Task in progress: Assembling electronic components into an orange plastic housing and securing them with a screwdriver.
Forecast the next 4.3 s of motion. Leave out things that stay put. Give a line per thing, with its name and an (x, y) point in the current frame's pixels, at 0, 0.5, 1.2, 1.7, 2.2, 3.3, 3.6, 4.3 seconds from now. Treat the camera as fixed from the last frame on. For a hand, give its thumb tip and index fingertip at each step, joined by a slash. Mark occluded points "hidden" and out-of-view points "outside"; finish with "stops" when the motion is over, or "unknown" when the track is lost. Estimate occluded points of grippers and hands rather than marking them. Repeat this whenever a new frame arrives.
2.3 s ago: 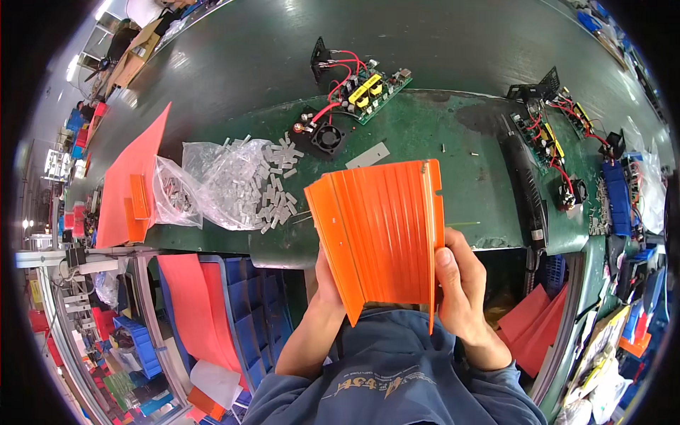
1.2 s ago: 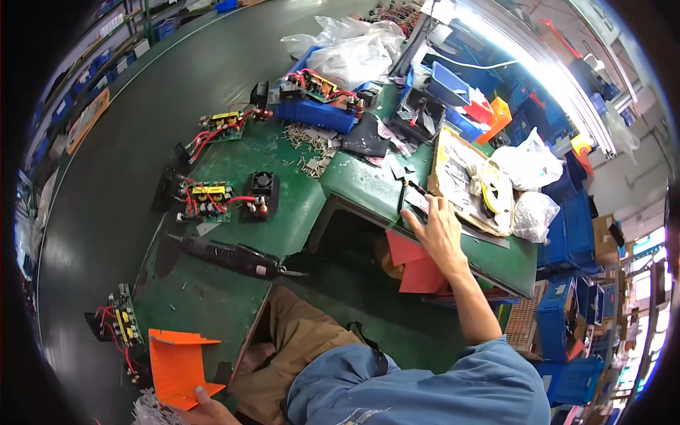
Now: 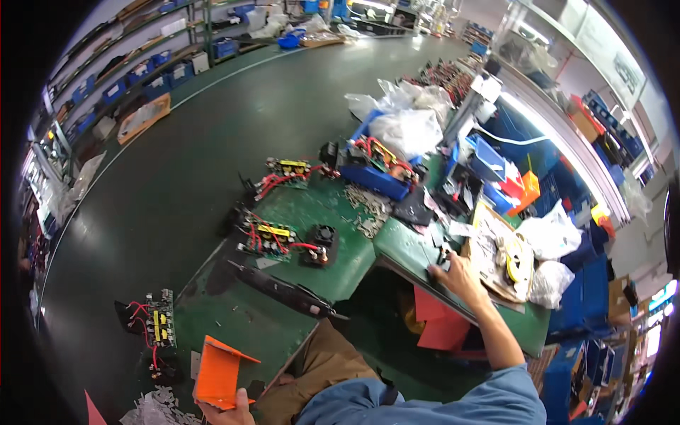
orange ribbed housing: (220, 374) (231, 365) (232, 365) (243, 352) (215, 352) (216, 351) (218, 353) (251, 402)
black-handled pliers: (442, 258) (468, 247) (278, 338) (261, 335) (243, 330) (231, 319) (252, 351) (274, 415)
left hand: (225, 388)/(192, 381) (241, 383)/(205, 373) (261, 389)/(215, 370) (273, 373)/(223, 315) (180, 345)/(195, 325) (172, 328)/(189, 316) (183, 347)/(187, 319) outside/(225, 384)
right hand: (432, 267)/(447, 259) (459, 257)/(467, 241) (289, 337)/(262, 323) (275, 322)/(273, 324) (274, 328)/(239, 316) (259, 317)/(235, 309) (282, 340)/(253, 337) (306, 422)/(280, 408)

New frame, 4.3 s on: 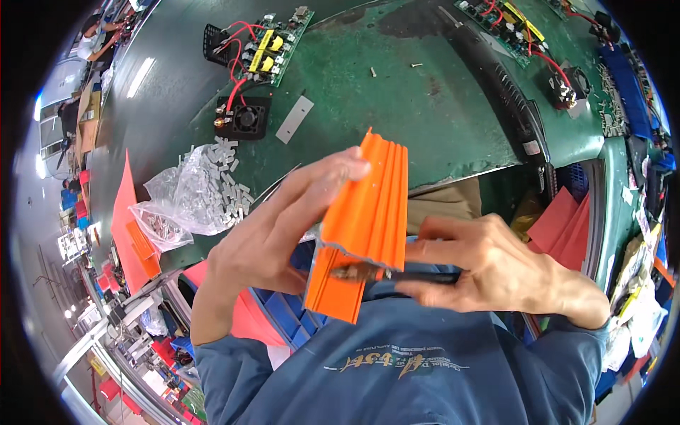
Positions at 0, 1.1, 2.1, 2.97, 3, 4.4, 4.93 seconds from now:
orange ribbed housing: (361, 223) (363, 231) (291, 205) (283, 261) (283, 261) (289, 244) (305, 238)
green circuit board with wired fan and end panels: (268, 51) (268, 51) (268, 51) (267, 45) (268, 46) (278, 39) (283, 37)
black-handled pliers: (391, 274) (423, 263) (633, 210) hidden hidden hidden hidden
left hand: (332, 276)/(349, 177) (340, 279)/(342, 200) (199, 210)/(269, 126) (226, 265)/(264, 209) (226, 265)/(265, 209) (230, 245)/(274, 189) unknown
right hand: (412, 294)/(393, 253) (416, 289)/(397, 256) (623, 219)/(640, 219) (258, 124)/(234, 93) (257, 131)/(229, 100) (300, 65)/(283, 19) (269, 73)/(290, 14)

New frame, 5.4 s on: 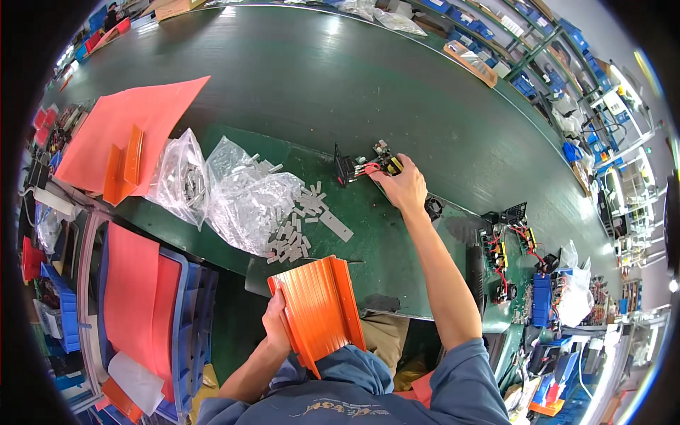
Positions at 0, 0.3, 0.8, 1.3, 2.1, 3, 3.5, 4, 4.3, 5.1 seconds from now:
orange ribbed housing: (318, 311) (325, 312) (326, 308) (328, 306) (306, 321) (412, 284) (399, 291) (404, 288) (403, 289) (408, 285)
green circuit board with wired fan and end panels: (387, 168) (388, 168) (386, 165) (391, 170) (508, 305) (516, 338) (513, 358) (511, 350) (501, 345) (494, 357)
left hand: (264, 284)/(310, 271) (274, 281)/(318, 270) (284, 279)/(323, 271) (276, 282)/(317, 269) (288, 303)/(327, 293) (409, 326)/(424, 246) (418, 275)/(426, 264) (395, 332)/(428, 250) (380, 344)/(417, 257) (283, 331)/(270, 332)
right hand: (366, 171)/(399, 158) (363, 170)/(397, 157) (359, 166)/(397, 153) (366, 181)/(399, 171) (523, 340)/(507, 268) (517, 359)/(535, 291) (526, 352)/(532, 317) (503, 355)/(514, 308) (457, 397)/(490, 304) (486, 384)/(495, 317)

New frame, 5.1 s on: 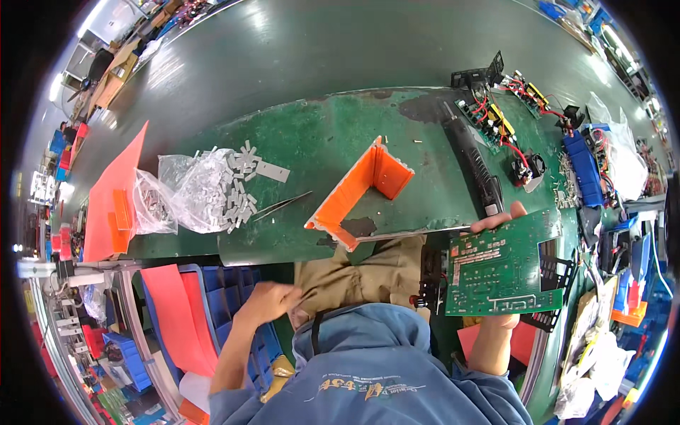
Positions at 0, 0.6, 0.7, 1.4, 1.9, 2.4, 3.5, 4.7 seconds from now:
orange ribbed housing: (356, 191) (356, 191) (356, 191) (356, 191) (394, 204) (413, 223) (413, 224) (372, 192)
green circuit board with wired fan and end panels: (499, 266) (520, 284) (528, 284) (520, 264) (508, 222) (508, 227) (495, 235) (382, 139)
left hand: (294, 296)/(286, 301) (397, 265)/(393, 225) (420, 310)/(437, 286) (344, 300)/(289, 166) (403, 285)/(406, 144) (426, 294)/(426, 155) (426, 289)/(427, 152) (380, 206)/(369, 124)
right hand: (507, 316)/(509, 198) (522, 330)/(540, 223) (549, 325)/(547, 223) (556, 200)/(510, 160) (495, 228)/(528, 130) (497, 220)/(518, 138) (439, 323)/(515, 136) (360, 185)/(399, 59)

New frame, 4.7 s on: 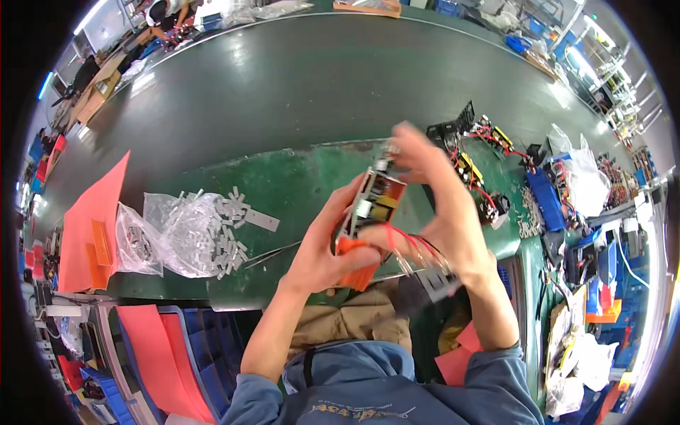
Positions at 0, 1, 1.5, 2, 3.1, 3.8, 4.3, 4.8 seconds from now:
orange ribbed housing: (363, 242) (351, 234) (356, 229) (357, 238) (359, 244) (358, 251) (355, 240) (357, 241)
green circuit board with wired fan and end panels: (378, 200) (354, 225) (358, 225) (356, 238) (361, 245) (362, 255) (358, 241) (360, 242)
left hand: (376, 257)/(361, 181) (307, 230)/(299, 221) (328, 246)/(312, 229) (313, 268)/(303, 247) (326, 286)/(321, 271) (321, 296)/(321, 282) (319, 288)/(321, 273) (320, 291)/(322, 278)
right hand: (363, 241)/(399, 132) (380, 209)/(370, 184) (406, 192)/(399, 183) (410, 188)/(409, 183) (373, 297)/(373, 290) (362, 296)/(371, 288) (360, 280)/(393, 243) (406, 183)/(401, 180)

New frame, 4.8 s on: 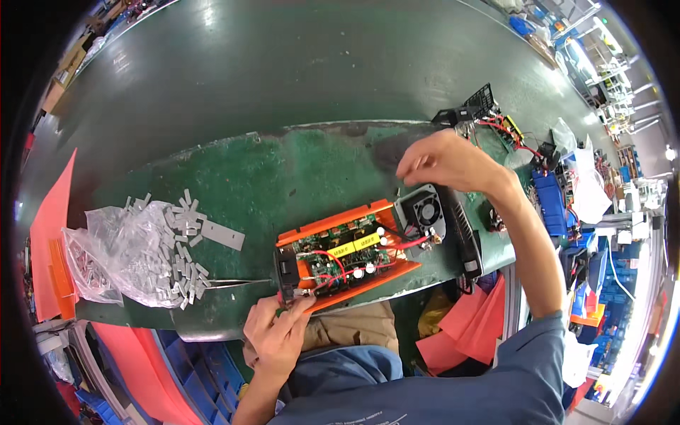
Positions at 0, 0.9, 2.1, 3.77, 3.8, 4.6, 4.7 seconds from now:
orange ribbed housing: (345, 255) (343, 260) (350, 264) (352, 279) (355, 275) (351, 268) (354, 269)
green circuit board with wired fan and end panels: (347, 253) (346, 258) (353, 261) (351, 274) (352, 272) (352, 273) (358, 275)
left hand: (302, 311)/(304, 301) (303, 320)/(305, 301) (303, 318)/(306, 306) (333, 387)/(335, 383) (326, 389)/(326, 386) (316, 295)/(309, 291) (323, 301)/(315, 298)
right hand: (408, 181)/(402, 176) (399, 198)/(393, 190) (346, 321)/(342, 315) (409, 301)/(397, 297) (415, 295)/(404, 291) (408, 315)/(421, 286) (433, 290)/(439, 270)

